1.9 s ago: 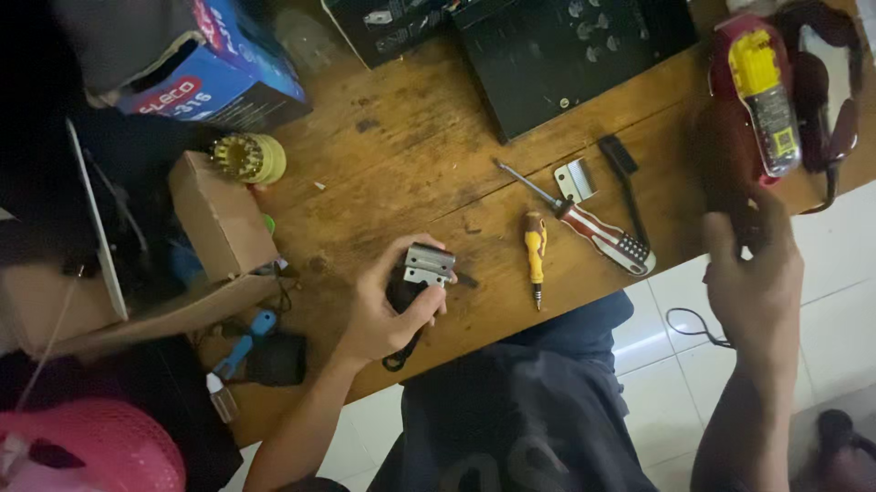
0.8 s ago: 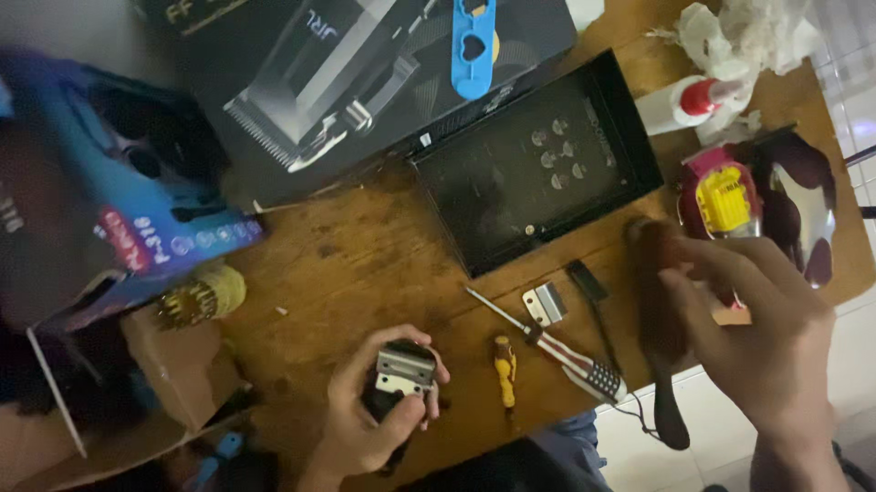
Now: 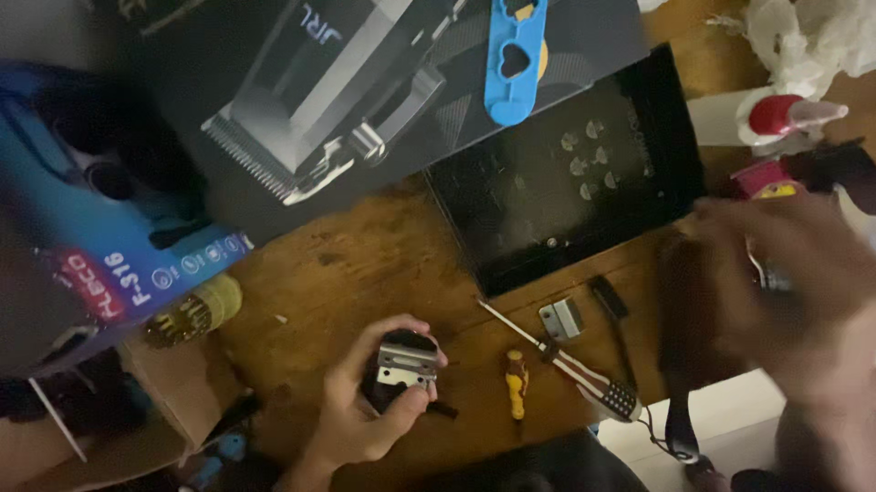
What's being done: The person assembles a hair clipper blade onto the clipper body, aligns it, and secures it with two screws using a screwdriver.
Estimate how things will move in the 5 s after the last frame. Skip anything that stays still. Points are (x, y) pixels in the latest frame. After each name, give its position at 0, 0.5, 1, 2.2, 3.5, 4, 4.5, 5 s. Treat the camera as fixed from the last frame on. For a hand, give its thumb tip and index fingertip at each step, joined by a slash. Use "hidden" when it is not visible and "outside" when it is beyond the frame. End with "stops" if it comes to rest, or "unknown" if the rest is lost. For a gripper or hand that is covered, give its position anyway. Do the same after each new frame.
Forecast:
black hair clipper body: (401, 373) (377, 409) (377, 439) (404, 459) (395, 446) (392, 443) (371, 440) (362, 430)
silver toothed clipper blade: (560, 318) (560, 318) (560, 318) (441, 426) (429, 424) (428, 423) (404, 409) (394, 410)
left hand: (422, 387)/(420, 328) (399, 403)/(398, 353) (401, 428)/(403, 385) (442, 480)/(438, 412) (430, 458)/(432, 401) (429, 459)/(431, 398) (403, 442)/(414, 391) (395, 440)/(400, 379)
right hand: (698, 243)/(698, 217) (610, 365)/(612, 351) (572, 381)/(564, 351) (452, 485)/(443, 455) (414, 476)/(413, 449) (429, 460)/(422, 429) (623, 254)/(618, 236) (590, 235)/(555, 220)

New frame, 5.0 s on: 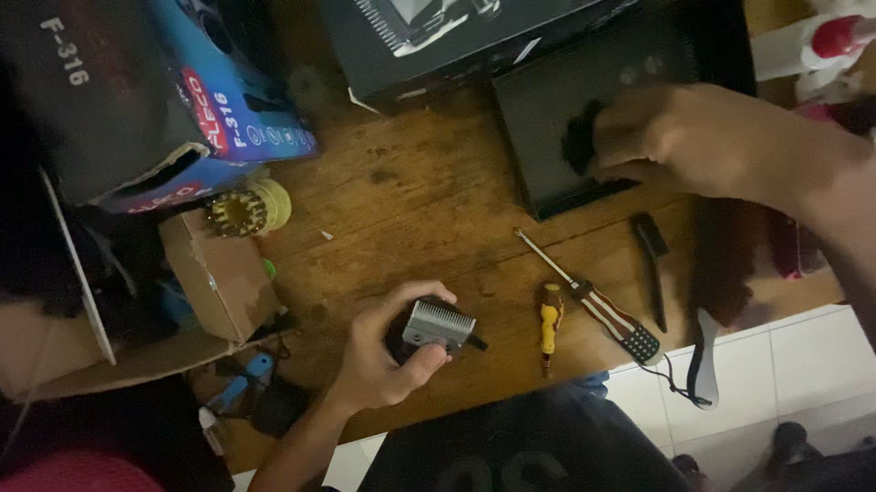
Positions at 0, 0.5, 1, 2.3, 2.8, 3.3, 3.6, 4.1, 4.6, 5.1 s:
black hair clipper body: (411, 338) (417, 340) (433, 358) (433, 368) (424, 367) (424, 363) (438, 369) (443, 401) (368, 451) (332, 449)
silver toothed clipper blade: (439, 327) (451, 324) (474, 336) (464, 311) (431, 284) (317, 196) (317, 196) (317, 196) (317, 196) hidden
American flag pattern screwdriver: (602, 309) (602, 309) (602, 309) (602, 309) (603, 317) (675, 312) (680, 313) (702, 327) (430, 248) (377, 171)
small silver screw: hidden hidden hidden (476, 329) (443, 300) (404, 323) (382, 336) (345, 357) stops
left hand: (445, 347)/(448, 295) (450, 349)/(457, 302) (472, 372)/(478, 320) (449, 368)/(466, 317) (408, 345)/(446, 303) (382, 357)/(438, 291) (411, 364)/(459, 306) (438, 412)/(462, 355) (344, 451)/(390, 396) (301, 450)/(352, 390)
right hand: (639, 173)/(603, 161) (642, 146)/(650, 128) (542, 391)/(523, 376) (544, 356)/(550, 345) (604, 362)/(635, 314) (671, 363)/(699, 326) (677, 362)/(705, 329) (756, 332)/(714, 325) (401, 291)/(409, 260) (365, 202)/(333, 164)

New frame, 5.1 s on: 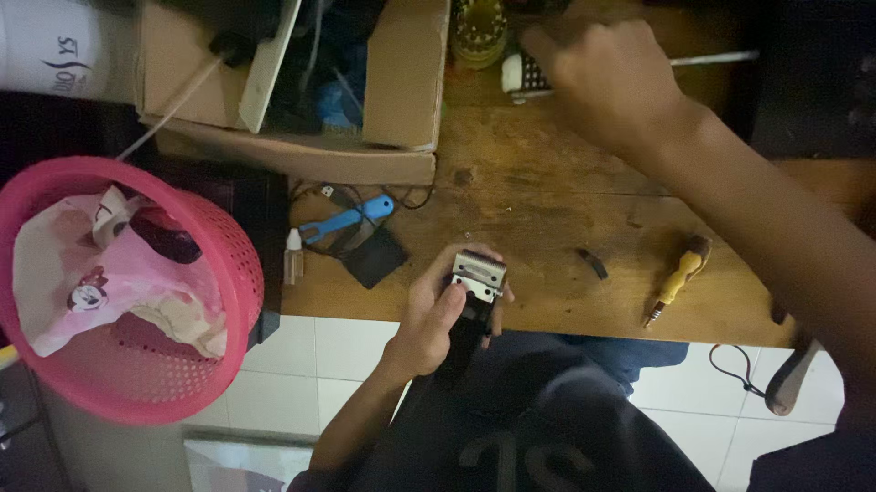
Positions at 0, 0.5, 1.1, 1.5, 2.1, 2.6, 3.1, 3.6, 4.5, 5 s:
black hair clipper body: (472, 301) (478, 278) (560, 308) (557, 318) (549, 313) (452, 322) (408, 327) (423, 326) (472, 319) (544, 322)
silver toothed clipper blade: hidden hidden (606, 295) (598, 304) (589, 304) (465, 287) (410, 292) (429, 289) (488, 285) (566, 290)
American flag pattern screwdriver: (575, 72) (582, 105) (708, 268) (693, 284) (678, 293) (619, 227) (503, 232) (509, 245) (636, 255) (657, 350)
small silver screw: (467, 235) (467, 235) (467, 235) (467, 235) (467, 235) hidden hidden hidden hidden (595, 320)
left hand: (460, 282)/(497, 258) (525, 302)/(502, 249) (609, 353)/(596, 270) (602, 346)/(591, 283) (590, 324)/(588, 289) (468, 308)/(473, 276) (413, 308)/(421, 278) (431, 306)/(438, 270) (495, 305)/(498, 277) (578, 320)/(576, 275)
right hand: (558, 94)/(549, 43) (559, 126)/(570, 74) (641, 300)/(629, 274) (629, 305)/(613, 282) (617, 313)/(606, 280) (583, 257)/(578, 199) (518, 256)/(465, 198) (513, 253)/(476, 226) (586, 273)/(593, 254) (600, 347)/(624, 329)

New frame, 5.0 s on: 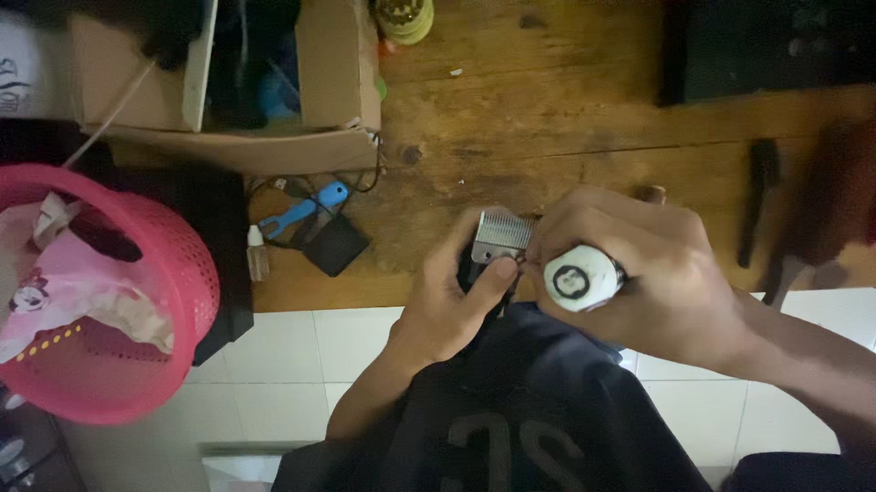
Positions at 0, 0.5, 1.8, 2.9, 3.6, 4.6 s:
black hair clipper body: (486, 273) (500, 273) (495, 270) (512, 259) (490, 236) (474, 230)
silver toothed clipper blade: (502, 238) (523, 238) (511, 231) (539, 231) (518, 215) (498, 212)
American flag pattern screwdriver: (584, 277) (606, 233) (751, 260) (679, 296) (706, 319) (683, 305)
small silver screw: (524, 258) (540, 267) (526, 252) (556, 254) (528, 231) (504, 228)
left hand: (512, 264)/(517, 225) (530, 265)/(532, 234) (511, 243)/(517, 210) (542, 247)/(543, 215) (521, 234)/(506, 196) (504, 227)/(487, 186)
right hand: (533, 285)/(549, 260) (548, 265)/(563, 246) (640, 226)/(652, 217) (684, 260)/(702, 247) (696, 355)/(710, 305) (721, 390)/(737, 325)

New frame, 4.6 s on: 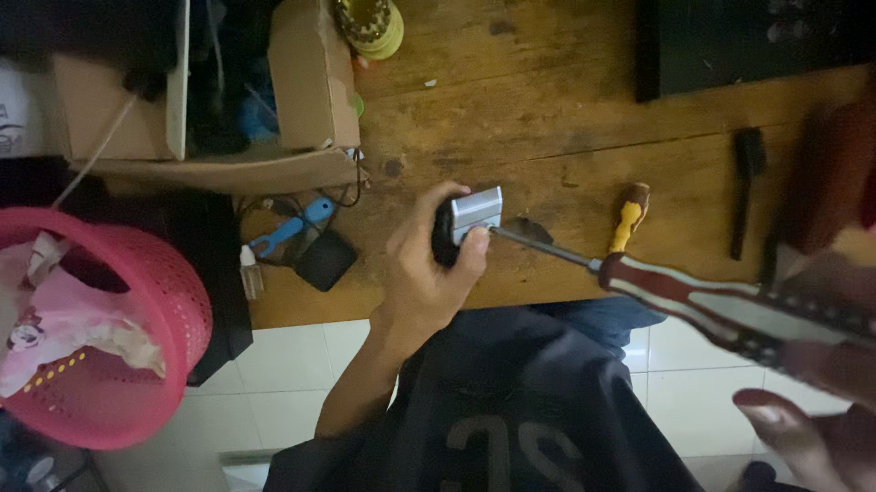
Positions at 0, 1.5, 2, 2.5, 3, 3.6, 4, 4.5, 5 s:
black hair clipper body: (453, 235) (493, 224) (500, 219) (485, 209) (508, 213) (511, 209) (518, 222) (536, 231) (537, 228)
silver toothed clipper blade: (476, 215) (521, 204) (524, 207) (511, 194) (529, 202) (530, 198) (551, 204) (569, 224) (570, 223)
American flag pattern screwdriver: (677, 295) (664, 312) (676, 285) (660, 304) (674, 298) (653, 293) (782, 290) (824, 252) (836, 225)
small silver screw: (490, 227) (516, 223) (516, 224) (506, 211) (523, 214) (533, 212) (558, 223) (573, 242) (575, 241)
left hand: (483, 230)/(463, 189) (521, 237)/(517, 170) (515, 234)/(516, 178) (511, 218)/(504, 157) (511, 235)/(524, 171) (512, 230)/(528, 168) (559, 248)/(558, 164) (569, 264)/(575, 187) (573, 263)/(581, 187)
right hand: (719, 382)/(734, 314) (736, 342)/(717, 339) (721, 339)/(733, 322) (687, 362)/(704, 334) (701, 337)/(730, 305) (691, 316)/(704, 309) (698, 341)/(699, 339) (671, 365)/(674, 357) (673, 375)/(677, 363)

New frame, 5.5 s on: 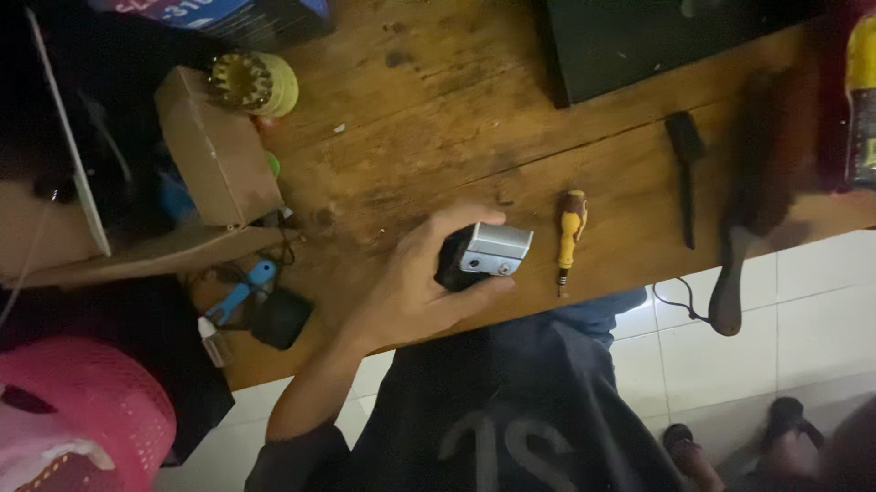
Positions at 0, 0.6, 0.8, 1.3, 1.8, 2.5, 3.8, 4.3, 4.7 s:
black hair clipper body: (463, 262) (447, 213) (445, 207) (448, 203) (451, 193) (451, 193) (499, 232) (486, 269) (472, 254)
silver toothed clipper blade: (495, 250) (480, 202) (475, 199) (476, 198) (480, 189) (481, 189) (526, 204) (533, 244) (506, 222)
American flag pattern screwdriver: (822, 84) outside outside outside (679, 69) (676, 56) (625, 301) (624, 340) outside
small silver screw: (504, 269) (489, 218) (486, 213) (486, 211) (489, 200) (490, 202) hidden hidden (519, 247)
small silver screw: (658, 66) hidden hidden hidden hidden hidden hidden hidden (488, 230)
left hand: (510, 288)/(492, 214) (491, 239)/(481, 168) (488, 232)/(479, 163) (487, 234)/(484, 158) (491, 229)/(489, 146) (491, 227)/(490, 149) (553, 268)/(542, 162) (538, 301)/(538, 204) (521, 271)/(508, 179)
right hand: (654, 377)/(657, 357) (675, 388)/(678, 362) (679, 373)/(683, 344) (751, 25)/outside (739, 25)/(642, 27) (739, 12)/(625, 19) (560, 295)/(576, 250) (556, 349)/(582, 321) (702, 311)/(718, 293)

